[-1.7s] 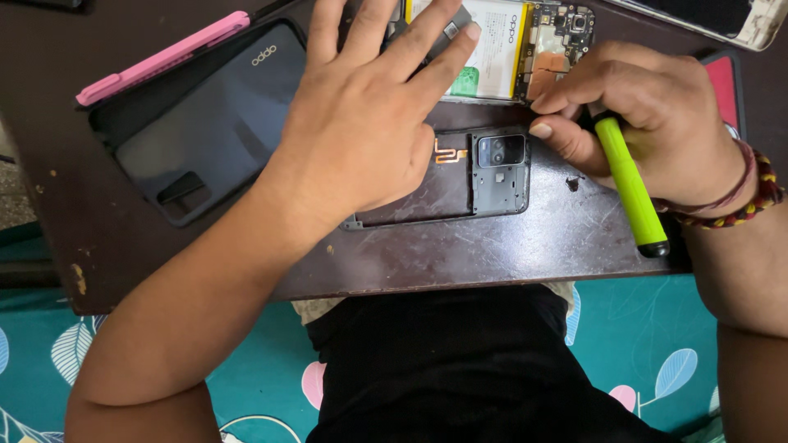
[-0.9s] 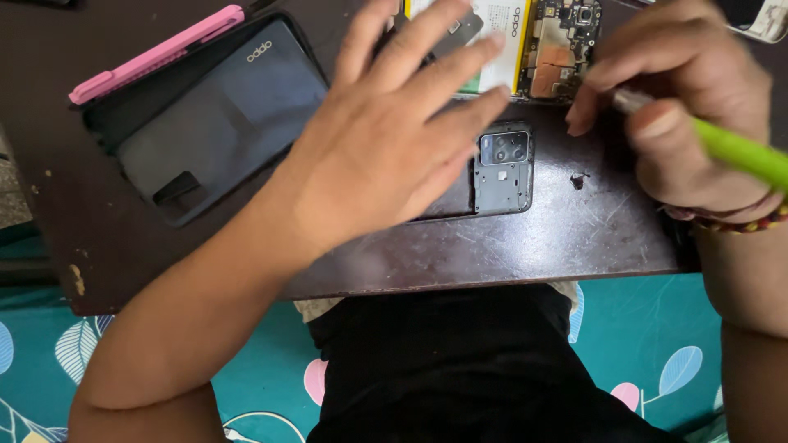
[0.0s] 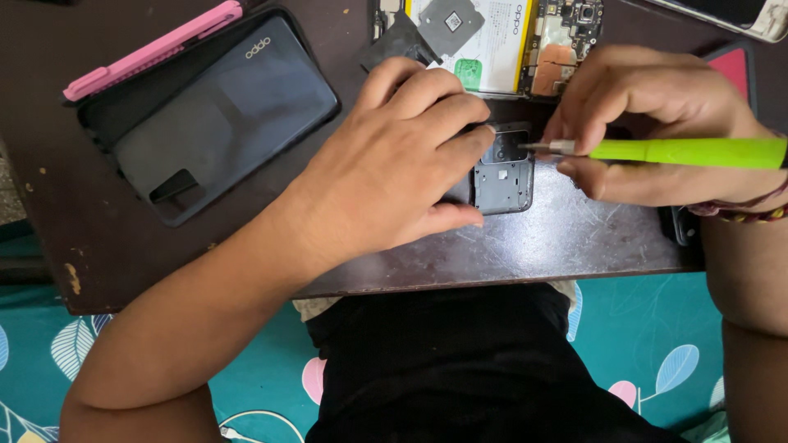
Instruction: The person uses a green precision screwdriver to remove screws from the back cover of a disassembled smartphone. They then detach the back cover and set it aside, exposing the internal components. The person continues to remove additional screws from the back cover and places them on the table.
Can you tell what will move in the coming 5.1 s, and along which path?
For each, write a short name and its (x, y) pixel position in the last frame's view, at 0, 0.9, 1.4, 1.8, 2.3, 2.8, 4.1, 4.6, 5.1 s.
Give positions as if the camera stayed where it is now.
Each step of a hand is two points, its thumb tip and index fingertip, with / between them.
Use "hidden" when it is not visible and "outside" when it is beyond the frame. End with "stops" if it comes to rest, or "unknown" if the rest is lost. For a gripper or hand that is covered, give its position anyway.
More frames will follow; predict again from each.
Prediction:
green precision screwdriver: (665, 151) (661, 140) (744, 134) (627, 280) (595, 278) (584, 282) (561, 295) stops
black inner phone frame with camera cover: (453, 177) (452, 176) (438, 171) (429, 171) (426, 179) stops
left hand: (471, 226)/(482, 139) (469, 213)/(485, 136) (485, 236)/(517, 159) (483, 223)/(519, 154) (489, 226)/(516, 145) (487, 224)/(514, 147) (486, 230)/(513, 149) stops
right hand: (571, 173)/(585, 153) (562, 159)/(578, 140) (667, 151)/(673, 150) (562, 242)/(590, 238) (534, 242)/(563, 240) (526, 244)/(552, 241) (513, 247)/(531, 256) stops

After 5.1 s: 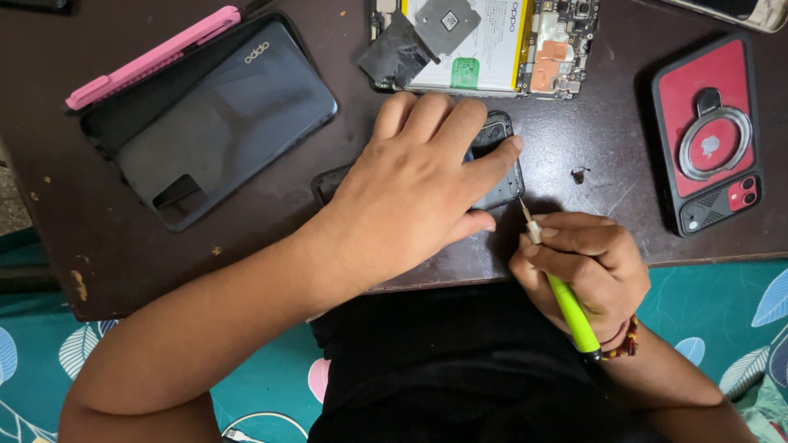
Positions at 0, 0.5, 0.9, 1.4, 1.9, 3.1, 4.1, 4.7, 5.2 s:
green precision screwdriver: (561, 288) (564, 287) (565, 284) (565, 283) (564, 281) (565, 280) (562, 283) (562, 282) (607, 271)
right hand: (514, 242)/(531, 250) (514, 241)/(536, 248) (516, 240)/(537, 247) (517, 238)/(540, 246) (517, 234)/(543, 242) (517, 237)/(543, 243) (517, 232)/(541, 243) (517, 232)/(541, 243) (547, 233)/(578, 236)

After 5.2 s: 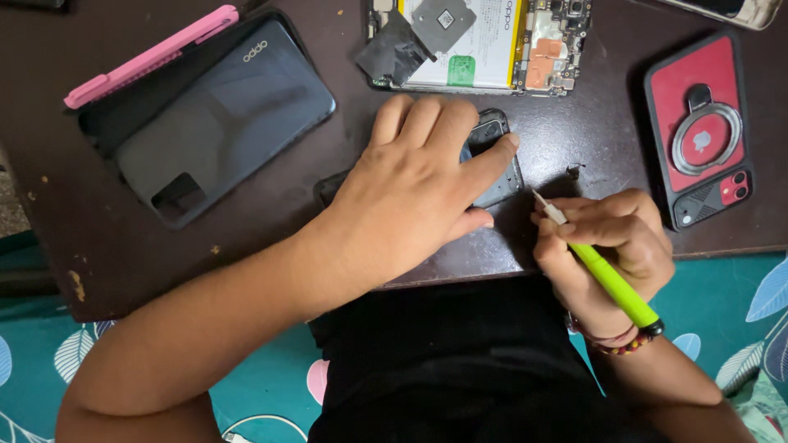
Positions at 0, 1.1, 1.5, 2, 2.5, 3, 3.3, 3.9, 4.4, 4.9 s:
green precision screwdriver: (598, 265) (613, 256) (610, 258) (609, 254) (595, 258) (580, 266) (580, 272) (570, 273) (569, 274) (598, 261)
right hand: (540, 228)/(570, 231) (551, 229)/(575, 234) (551, 231)/(572, 237) (549, 229)/(571, 238) (542, 236)/(561, 236) (530, 236)/(547, 239) (527, 238)/(548, 243) (519, 237)/(543, 241) (520, 235)/(542, 241) (538, 237)/(564, 238)

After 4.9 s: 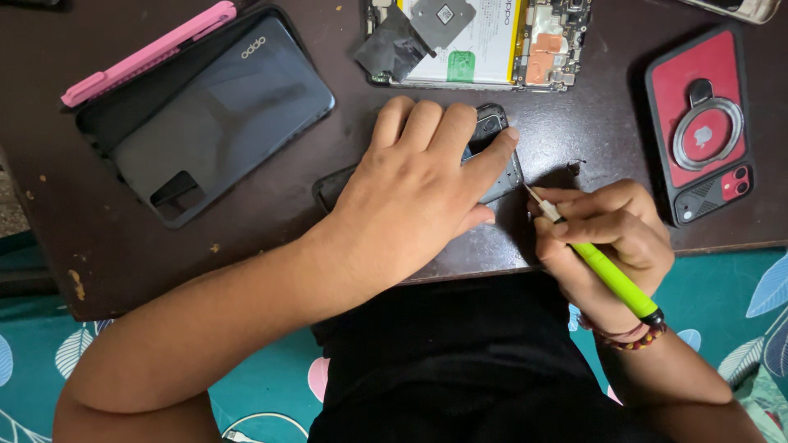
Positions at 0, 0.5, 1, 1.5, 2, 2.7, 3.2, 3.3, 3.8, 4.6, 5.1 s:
green precision screwdriver: (595, 257) (605, 247) (616, 232) (630, 204) (628, 198) (673, 213) (560, 222) (555, 221) (531, 220) (502, 242) (506, 228)
right hand: (535, 233)/(561, 234) (541, 221)/(566, 229) (548, 215)/(572, 225) (563, 212)/(579, 201) (560, 211)/(576, 201) (602, 199)/(587, 195) (520, 199)/(536, 172) (521, 199)/(535, 172) (518, 201)/(535, 188) (549, 219)/(534, 192) (550, 196)/(543, 183)

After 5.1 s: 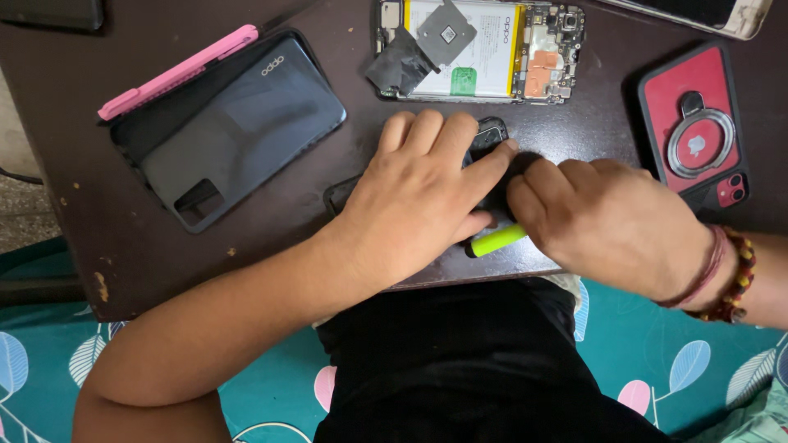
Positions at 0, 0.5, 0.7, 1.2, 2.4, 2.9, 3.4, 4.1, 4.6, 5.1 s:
green precision screwdriver: (506, 236) (528, 229) (534, 229) (588, 219) (597, 271) (583, 268) (573, 266) (582, 267) (580, 263) (577, 263)
right hand: (548, 205)/(540, 192) (548, 213)/(539, 186) (546, 225)/(547, 183) (579, 222)/(598, 190) (538, 237)/(566, 234) (529, 228)/(566, 234) (521, 226)/(554, 228) (531, 233)/(564, 236) (532, 228)/(559, 231) (527, 227)/(555, 231)

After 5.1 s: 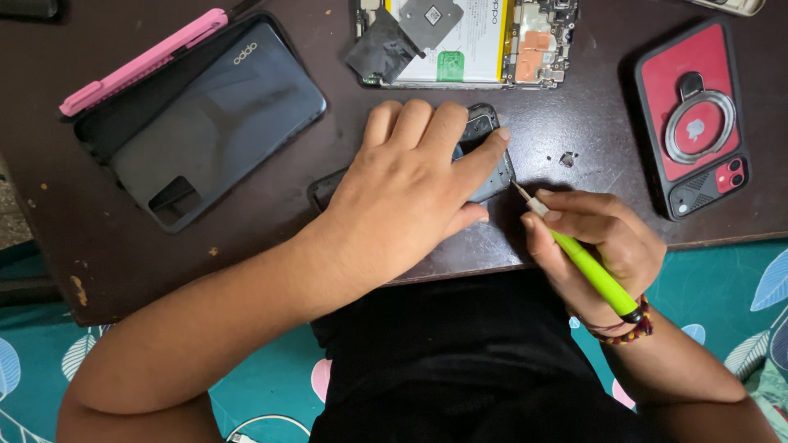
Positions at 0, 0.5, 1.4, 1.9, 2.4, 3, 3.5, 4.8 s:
green precision screwdriver: (577, 253) (570, 254) (580, 258) (573, 257) (563, 246) (574, 254) (575, 253) (569, 256)

